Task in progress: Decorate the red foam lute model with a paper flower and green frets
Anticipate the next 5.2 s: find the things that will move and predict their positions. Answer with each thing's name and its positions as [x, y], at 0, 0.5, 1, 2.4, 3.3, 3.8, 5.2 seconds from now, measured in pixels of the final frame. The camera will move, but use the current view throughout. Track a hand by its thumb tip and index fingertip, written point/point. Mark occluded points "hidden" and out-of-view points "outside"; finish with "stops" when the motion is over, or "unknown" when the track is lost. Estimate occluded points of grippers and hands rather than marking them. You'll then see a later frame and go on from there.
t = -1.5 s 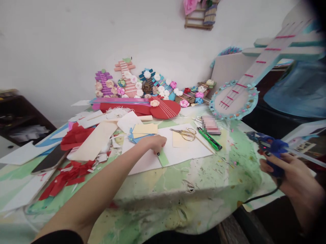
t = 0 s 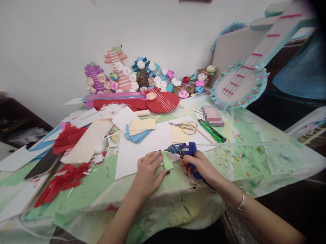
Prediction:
small green paper piece: [167, 161] [167, 161] [168, 162] [167, 160] [168, 160] [168, 159] [165, 134]
blue hot glue gun: [186, 151] [183, 152] [184, 154] [192, 174] [281, 184] [257, 146] [252, 144]
left hand: [165, 169]/[165, 155] [165, 169]/[165, 156] [164, 168]/[165, 156] [162, 164]/[165, 156] [163, 163]/[165, 159] [160, 157]/[166, 158] [156, 137]/[154, 129]
right hand: [182, 158]/[183, 165] [179, 159]/[182, 167] [180, 161]/[186, 170] [189, 184]/[191, 187] [263, 183]/[254, 183] [258, 151]/[261, 147] [175, 137]/[171, 138]

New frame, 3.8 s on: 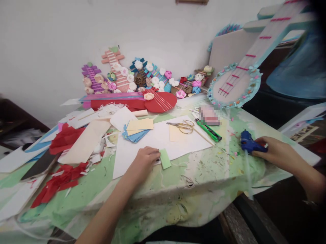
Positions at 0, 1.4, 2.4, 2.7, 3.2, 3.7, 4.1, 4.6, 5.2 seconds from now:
small green paper piece: [165, 159] [162, 134] [158, 134] [158, 135] [157, 134] [160, 134] [159, 135] [157, 132] [158, 130]
left hand: [157, 157]/[163, 157] [152, 137]/[150, 129] [145, 133]/[149, 135] [144, 133]/[148, 136] [145, 135]/[147, 135] [148, 139]/[150, 136] [149, 139]/[150, 140] [147, 137]/[148, 137] [149, 138]/[149, 138]
right hand: [252, 149]/[255, 145] [171, 136]/[167, 138] [168, 133]/[163, 136] [167, 133]/[163, 135] [167, 133]/[162, 137] [168, 131]/[164, 135] [168, 131]/[163, 133] [164, 134]/[160, 130] [160, 135]/[158, 129]

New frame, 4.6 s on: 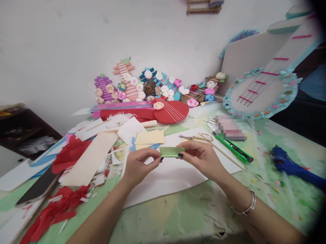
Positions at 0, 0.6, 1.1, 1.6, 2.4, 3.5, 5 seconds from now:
left hand: [159, 158]/[160, 158] [162, 159]/[163, 159] [161, 156]/[161, 156] [161, 157]/[162, 159] [161, 158]/[164, 161] [163, 158]/[161, 151] [162, 152]/[161, 157]
right hand: [181, 155]/[176, 150] [177, 157]/[174, 149] [182, 149]/[189, 144] [185, 147]/[189, 146] [185, 149]/[187, 148] [184, 151]/[188, 151] [187, 152]/[187, 154]

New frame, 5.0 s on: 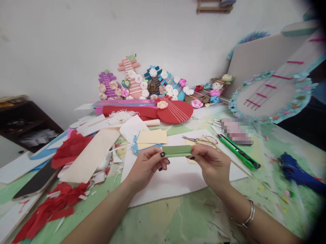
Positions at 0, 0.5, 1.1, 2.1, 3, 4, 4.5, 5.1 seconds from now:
left hand: [166, 153]/[165, 159] [164, 150]/[166, 156] [161, 159]/[167, 159] [162, 164]/[169, 165] [165, 167]/[170, 168] [164, 166]/[169, 168] [164, 161]/[167, 164] [171, 165]/[171, 160]
right hand: [193, 155]/[193, 157] [190, 154]/[192, 154] [186, 155]/[190, 152] [187, 158]/[189, 154] [188, 158]/[190, 154] [186, 154]/[189, 153] [188, 152]/[192, 151] [188, 150]/[193, 151]

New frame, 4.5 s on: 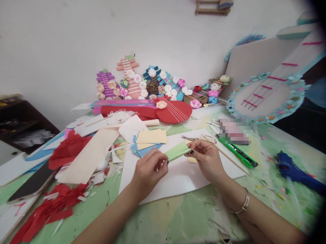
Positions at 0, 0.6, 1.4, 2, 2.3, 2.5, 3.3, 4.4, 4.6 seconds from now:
small green paper piece: [177, 151] [178, 150] [176, 149] [173, 150] [170, 151] [172, 151] [174, 156] [178, 160] [177, 162]
left hand: [164, 160]/[168, 163] [171, 164]/[171, 160] [170, 158]/[165, 160] [168, 156]/[158, 153] [163, 157]/[155, 151] [165, 157]/[157, 152] [172, 159]/[165, 153] [174, 165]/[178, 165] [174, 167]/[176, 168]
right hand: [188, 151]/[192, 150] [189, 149]/[193, 151] [188, 151]/[190, 152] [184, 150]/[190, 152] [180, 153]/[179, 150] [178, 158]/[177, 151] [178, 160]/[180, 159] [177, 162]/[177, 163] [175, 164]/[176, 166]

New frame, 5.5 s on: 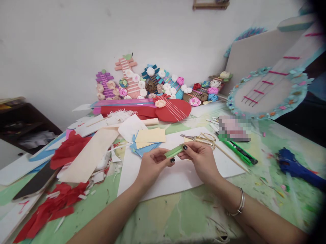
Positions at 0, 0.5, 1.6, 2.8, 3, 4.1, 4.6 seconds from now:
small green paper piece: [175, 151] [171, 154] [167, 154] [168, 153] [167, 154] [166, 157] [165, 159]
left hand: [175, 158]/[173, 155] [169, 156]/[169, 154] [168, 152]/[165, 157] [169, 150]/[172, 147] [166, 149]/[168, 143] [168, 149]/[168, 147] [166, 150]/[165, 153]
right hand: [182, 147]/[181, 147] [175, 158]/[174, 159] [173, 163]/[170, 169] [173, 159]/[171, 171] [171, 161]/[169, 172] [171, 168]/[172, 179] [170, 170]/[172, 180]

